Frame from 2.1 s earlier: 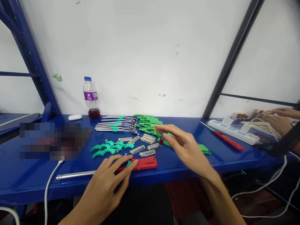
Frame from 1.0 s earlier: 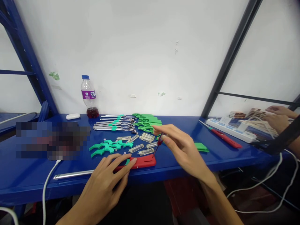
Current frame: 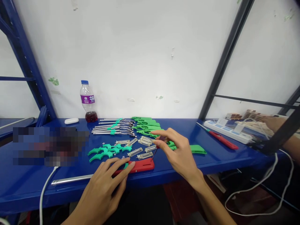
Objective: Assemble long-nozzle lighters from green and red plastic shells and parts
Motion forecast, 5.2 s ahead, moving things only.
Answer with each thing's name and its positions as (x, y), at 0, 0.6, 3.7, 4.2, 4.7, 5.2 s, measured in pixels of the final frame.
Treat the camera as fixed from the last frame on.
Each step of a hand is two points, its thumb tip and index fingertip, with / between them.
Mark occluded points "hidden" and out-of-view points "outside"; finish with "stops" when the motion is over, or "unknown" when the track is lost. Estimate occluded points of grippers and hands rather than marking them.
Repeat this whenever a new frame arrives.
red long-nozzle lighter: (137, 166) (137, 166) (203, 135) stops
small red screwdriver: (157, 148) (159, 146) hidden hidden hidden (196, 138)
green lighter shell half: (195, 151) (195, 151) (174, 160) stops
green lighter shell half: (195, 148) (195, 148) (175, 156) (180, 142) (188, 137) (188, 137)
right hand: (155, 140)/(150, 135) (151, 144)/(148, 143) (182, 164)/(181, 154) (187, 143)/(188, 142) (201, 132)/(196, 129) (199, 140)/(198, 139)

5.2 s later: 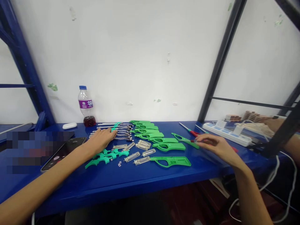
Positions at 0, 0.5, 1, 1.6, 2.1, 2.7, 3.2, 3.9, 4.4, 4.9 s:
green lighter shell half: (172, 162) (171, 162) (174, 168) (151, 172) stops
metal nozzle tube with teal collar: hidden (112, 134) (113, 170) (117, 181) (119, 177) (120, 175) (120, 172) (119, 174) stops
left hand: (111, 136)/(113, 138) (110, 130)/(111, 129) (113, 175)/(119, 163) (121, 185)/(125, 171) (121, 181)/(126, 171) (120, 176)/(128, 173) (118, 173)/(128, 171) (116, 172)/(127, 174) (112, 177)/(125, 177) (112, 176)/(126, 176)
right hand: (196, 143)/(196, 142) (188, 162)/(182, 153) (186, 170)/(182, 160) (164, 177)/(163, 167) (153, 176)/(151, 169) (154, 172)/(155, 172) (153, 173)/(154, 173) (154, 173)/(154, 173) (155, 174)/(157, 176) (156, 174)/(156, 179)

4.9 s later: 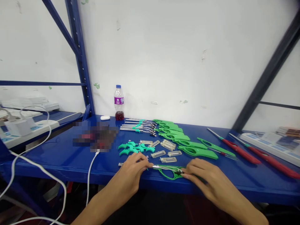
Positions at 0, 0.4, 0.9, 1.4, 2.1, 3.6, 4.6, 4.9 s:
metal nozzle tube with teal collar: (147, 166) (147, 165) (146, 165) (146, 166) (146, 165) (144, 164) (139, 166) (140, 166)
teal plastic trigger: hidden hidden hidden hidden hidden (149, 147) (171, 170) (172, 170)
left hand: (143, 165)/(154, 169) (143, 164)/(153, 168) (144, 164)/(154, 168) (143, 165)/(153, 168) (144, 164)/(153, 167) (147, 144)/(146, 148) (160, 168)/(168, 168) (163, 167)/(168, 168)
right hand: (184, 174)/(184, 179) (186, 173)/(183, 177) (195, 177)/(181, 172) (189, 173)/(179, 173) (184, 172)/(181, 175) (182, 169)/(180, 171) (180, 170)/(181, 171) (178, 170)/(181, 172)

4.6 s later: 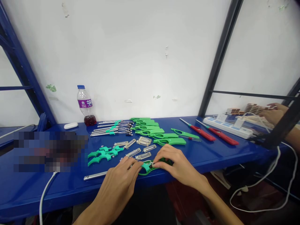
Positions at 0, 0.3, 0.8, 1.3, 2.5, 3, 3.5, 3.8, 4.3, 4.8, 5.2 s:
metal nozzle tube with teal collar: (112, 173) (113, 173) (113, 170) (113, 169) (115, 165) (117, 165) (117, 166) (117, 164) (119, 165) (119, 167) (120, 168)
left hand: (135, 168)/(144, 166) (137, 167)/(142, 166) (138, 165)/(143, 162) (137, 162)/(143, 162) (135, 161)/(141, 165) (135, 159)/(142, 164) (134, 160)/(143, 164) (131, 161)/(144, 163) (125, 164)/(132, 162) (124, 166)/(134, 165) (126, 165)/(134, 169)
right hand: (153, 165)/(154, 166) (151, 165)/(154, 166) (151, 161)/(152, 163) (150, 164)/(152, 161) (149, 160)/(148, 164) (150, 158)/(149, 161) (154, 168)/(155, 167) (155, 167)/(155, 169) stops

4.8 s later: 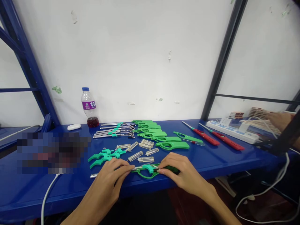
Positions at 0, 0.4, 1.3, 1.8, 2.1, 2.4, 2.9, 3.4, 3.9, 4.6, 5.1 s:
clear plastic fuel tank: (146, 159) (146, 159) (146, 159) (146, 159) (146, 159) (144, 157) (151, 136) (146, 142) (143, 147) (139, 144) (139, 142)
left hand: (127, 169)/(136, 168) (129, 169)/(136, 173) (147, 170)/(155, 169) (143, 163)/(152, 160) (131, 145)/(135, 147) (122, 152)/(124, 154) (124, 161)/(121, 163) (124, 143)/(127, 144) (133, 140)/(129, 144) (133, 140)/(132, 145) (133, 140)/(131, 146)
right hand: (158, 171)/(157, 172) (159, 170)/(159, 172) (161, 172)/(160, 176) (164, 156)/(163, 161) (148, 158)/(147, 157) (145, 156)/(145, 157) (153, 136)/(151, 138) (145, 144)/(142, 143) (139, 152)/(139, 148) (135, 147)/(134, 144) (137, 145)/(133, 140)

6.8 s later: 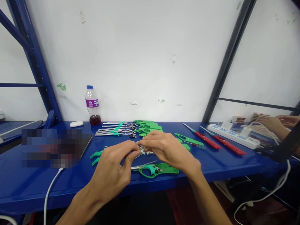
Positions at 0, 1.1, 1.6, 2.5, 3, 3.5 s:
metal nozzle tube with teal collar: (134, 168) (119, 170) stops
clear plastic fuel tank: (146, 149) (167, 160) (165, 160) (164, 161) stops
left hand: (137, 148)/(140, 158) (146, 162)/(151, 159) (145, 160)/(153, 159) (153, 160)/(157, 164) stops
right hand: (147, 147)/(137, 148) (167, 165)/(166, 163) (166, 166)/(166, 164) (165, 169)/(165, 164) stops

